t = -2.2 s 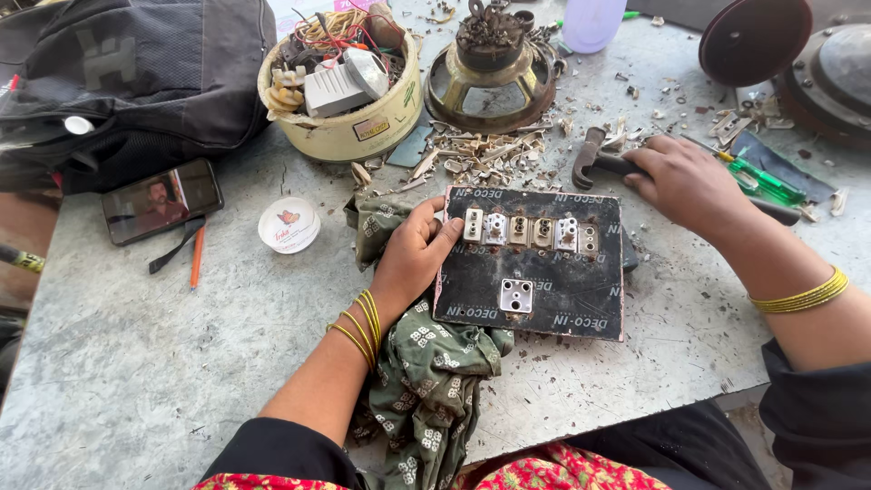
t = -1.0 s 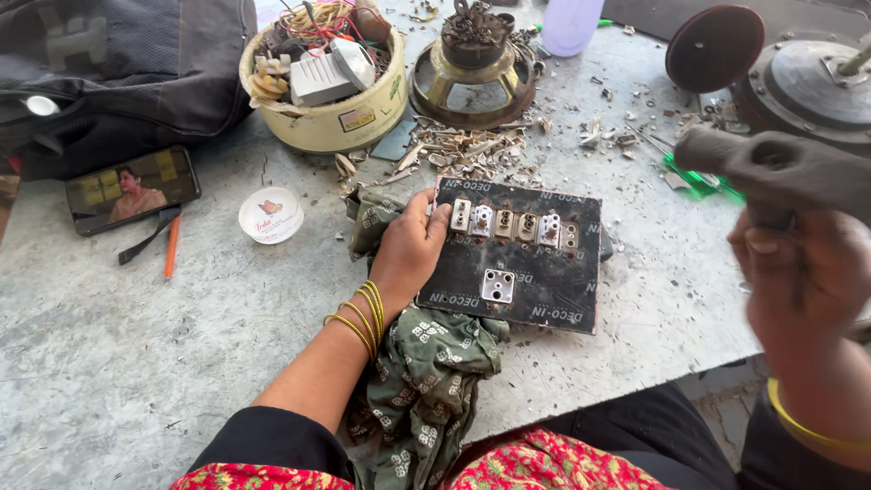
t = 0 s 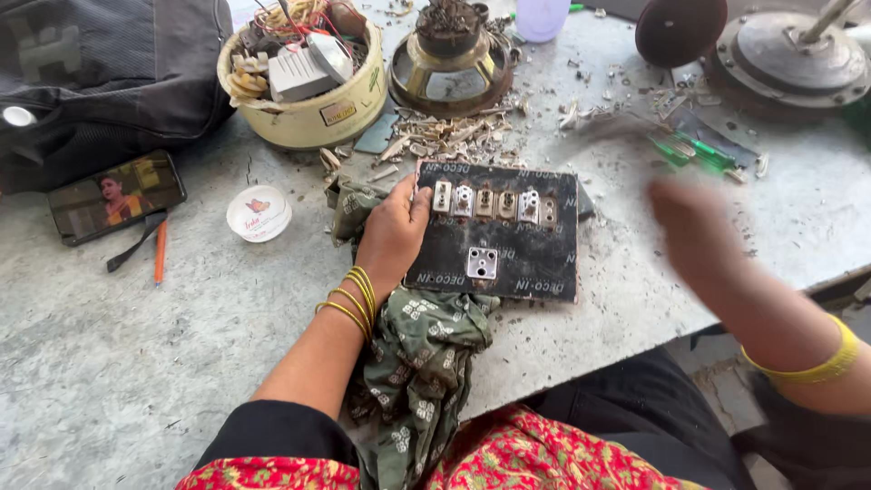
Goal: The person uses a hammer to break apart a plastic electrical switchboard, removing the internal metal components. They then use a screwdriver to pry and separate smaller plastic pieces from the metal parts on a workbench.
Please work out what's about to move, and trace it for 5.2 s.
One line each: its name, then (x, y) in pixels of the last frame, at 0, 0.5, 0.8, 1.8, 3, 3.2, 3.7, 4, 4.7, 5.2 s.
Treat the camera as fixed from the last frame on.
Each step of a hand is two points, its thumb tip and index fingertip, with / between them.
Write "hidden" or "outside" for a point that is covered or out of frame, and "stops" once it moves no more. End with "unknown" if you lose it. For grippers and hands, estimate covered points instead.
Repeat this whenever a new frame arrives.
claw hammer with black handle: (653, 161) (616, 108) (585, 134) (562, 158) (623, 159) (637, 107) (603, 174) (640, 160) (559, 183) (723, 56)
black electrical switchboard panel: (494, 229) (489, 226) (492, 226) (488, 219) (479, 211) stops
left hand: (427, 191)/(418, 175) (420, 195)/(410, 178) (422, 191)/(416, 171) (422, 185)/(420, 177) (409, 181)/(404, 176) stops
right hand: (608, 219)/(599, 182) (607, 130)/(607, 100) (563, 148)/(565, 124) (566, 201)/(563, 168) (630, 202)/(639, 184) (637, 134)/(643, 104) (604, 182)/(602, 176) (647, 194)/(647, 149) (571, 208)/(566, 158) (615, 157)/(611, 117)

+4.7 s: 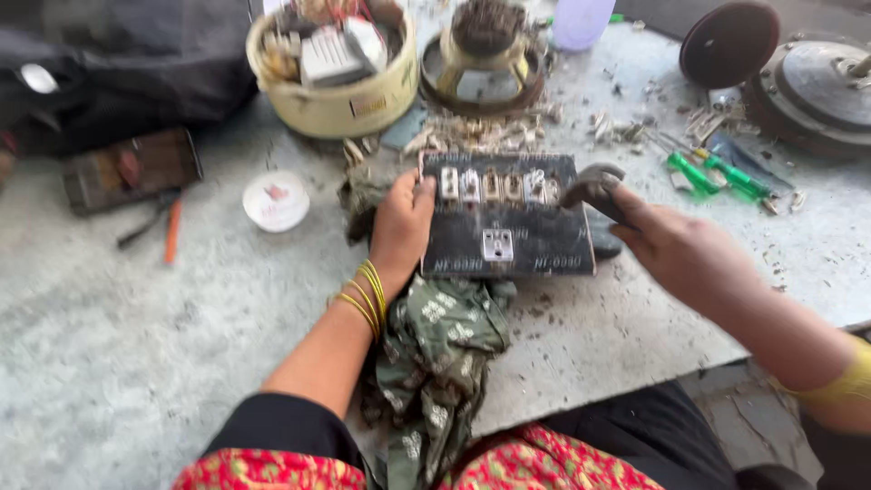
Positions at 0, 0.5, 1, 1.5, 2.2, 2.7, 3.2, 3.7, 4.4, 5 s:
claw hammer with black handle: (615, 207) (827, 87) (669, 128) (623, 170) (644, 163) (761, 152) stops
black electrical switchboard panel: (505, 214) (506, 217) (505, 217) (520, 231) (532, 213) (530, 212) (535, 234) stops
left hand: (433, 176)/(433, 172) (437, 181)/(434, 172) (433, 183)/(433, 176) (444, 199)/(426, 171) (462, 210)/(462, 210) (456, 213)/(461, 183) (424, 196)/(413, 155) (487, 236)/(461, 174) (513, 281)/(563, 216) (560, 308)/(556, 224)
right hand: (608, 231)/(608, 179) (663, 183)/(662, 140) (654, 154)/(663, 105) (614, 180)/(622, 164) (595, 185)/(593, 158) (619, 170)/(595, 165) (605, 177)/(585, 180) (595, 190)/(578, 198) (620, 186)/(585, 198) (599, 197)/(587, 218)

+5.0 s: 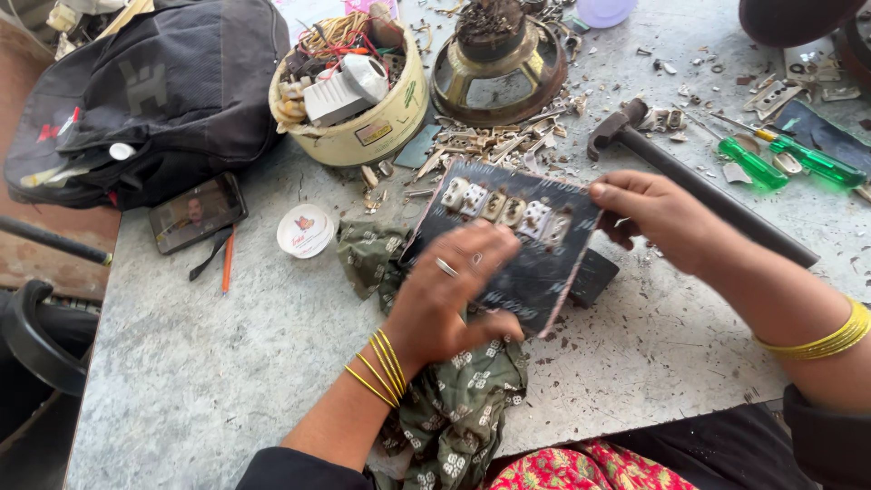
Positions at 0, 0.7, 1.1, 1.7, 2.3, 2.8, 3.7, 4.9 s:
claw hammer with black handle: (687, 178) (687, 178) (687, 178) (687, 178) (618, 176) (556, 178) (710, 199) (478, 250)
black electrical switchboard panel: (504, 245) (507, 232) (507, 227) (524, 235) (516, 240) (521, 237) (524, 231) (529, 224)
green patterned cloth: (452, 384) (455, 359) (467, 374) (482, 367) (485, 375) (495, 370) (500, 365) (498, 360)
left hand: (517, 331)/(508, 243) (380, 214)/(393, 233) (418, 241)/(423, 235) (438, 237)/(444, 239) (438, 251)/(442, 241) (454, 238)/(451, 244) (458, 235)/(455, 241) (457, 236)/(460, 234)
right hand: (596, 190)/(588, 214) (593, 205)/(585, 201) (600, 191)/(589, 181) (609, 188)/(608, 166) (663, 181)/(679, 152) (656, 156)/(667, 103) (724, 253)/(710, 217) (629, 216)/(608, 190)

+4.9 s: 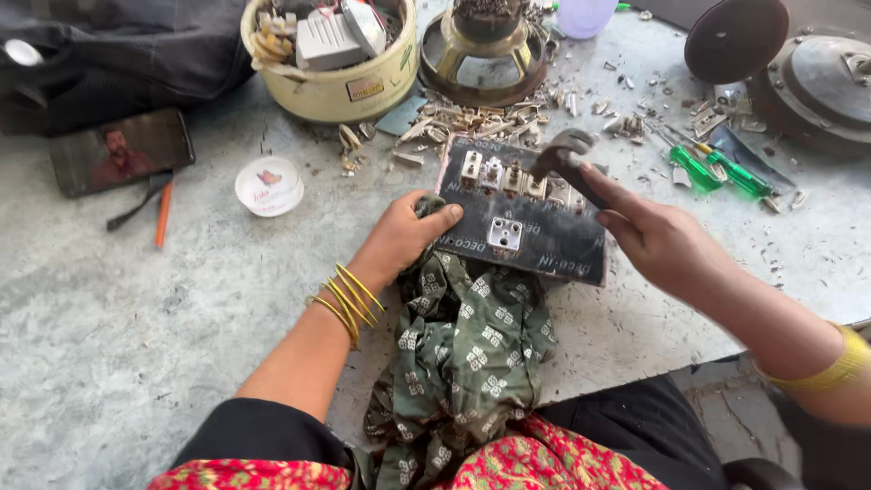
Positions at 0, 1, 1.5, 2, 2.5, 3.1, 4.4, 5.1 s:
claw hammer with black handle: (588, 185) (598, 199) (593, 195) (619, 147) (662, 111) (560, 202) (621, 92) (604, 170)
black electrical switchboard panel: (525, 210) (522, 222) (524, 213) (527, 216) (525, 213) (525, 218) (541, 219) (544, 219)
left hand: (455, 212)/(451, 213) (461, 220)/(455, 223) (460, 218)/(453, 218) (461, 219)/(456, 220) (456, 218)/(452, 220) (460, 218)/(455, 218) (476, 223)/(471, 213) (479, 226)/(470, 228)
right hand: (618, 211)/(604, 186) (619, 232)/(598, 181) (627, 236)/(617, 208) (643, 202)/(631, 144) (649, 173)/(663, 102) (590, 231)/(568, 183) (608, 204)/(601, 165) (616, 203)/(608, 157)

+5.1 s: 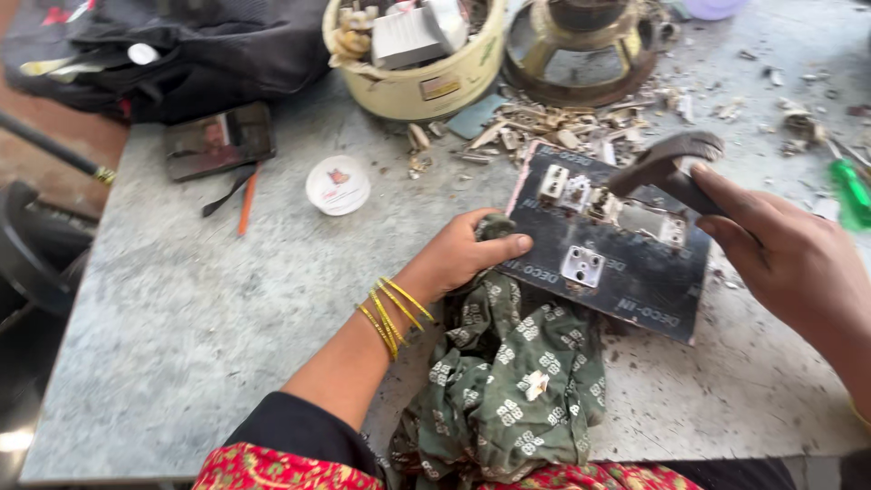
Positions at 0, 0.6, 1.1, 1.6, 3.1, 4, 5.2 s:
claw hammer with black handle: (691, 191) (738, 114) (636, 185) (649, 191) (674, 111) (675, 122) (678, 135)
right hand: (705, 230)/(701, 173) (691, 217)/(666, 177) (692, 224)/(674, 201) (686, 230)/(676, 203) (705, 175)/(692, 89) (673, 171)/(684, 88) (691, 174)/(699, 124)

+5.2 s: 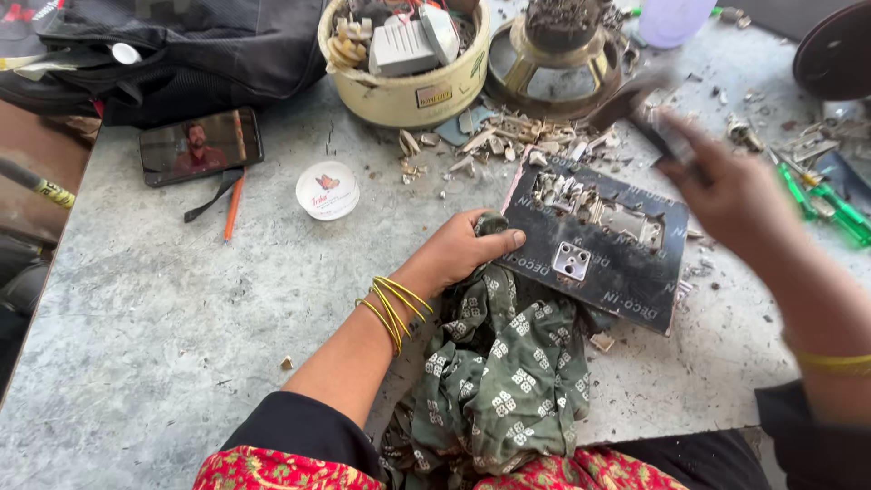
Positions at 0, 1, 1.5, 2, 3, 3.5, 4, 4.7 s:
claw hammer with black handle: (656, 139) (764, 189) (764, 189) (764, 189) (721, 168) (712, 125) (711, 134) (737, 126)
black electrical switchboard panel: (592, 240) (599, 231) (572, 192) (581, 211) (586, 211) (581, 216) stops
left hand: (518, 241)/(513, 241) (520, 235)/(516, 229) (501, 210)/(494, 219) (510, 225)/(497, 237) (512, 227)/(503, 232) (512, 226)/(507, 231) (511, 227)/(504, 236) (509, 226)/(499, 237)
right hand: (663, 175)/(667, 132) (668, 166)/(658, 148) (695, 143)/(693, 117) (581, 210)/(570, 185) (709, 173)/(716, 150) (714, 146)/(725, 104) (693, 185)/(677, 140) (731, 165)/(724, 113)

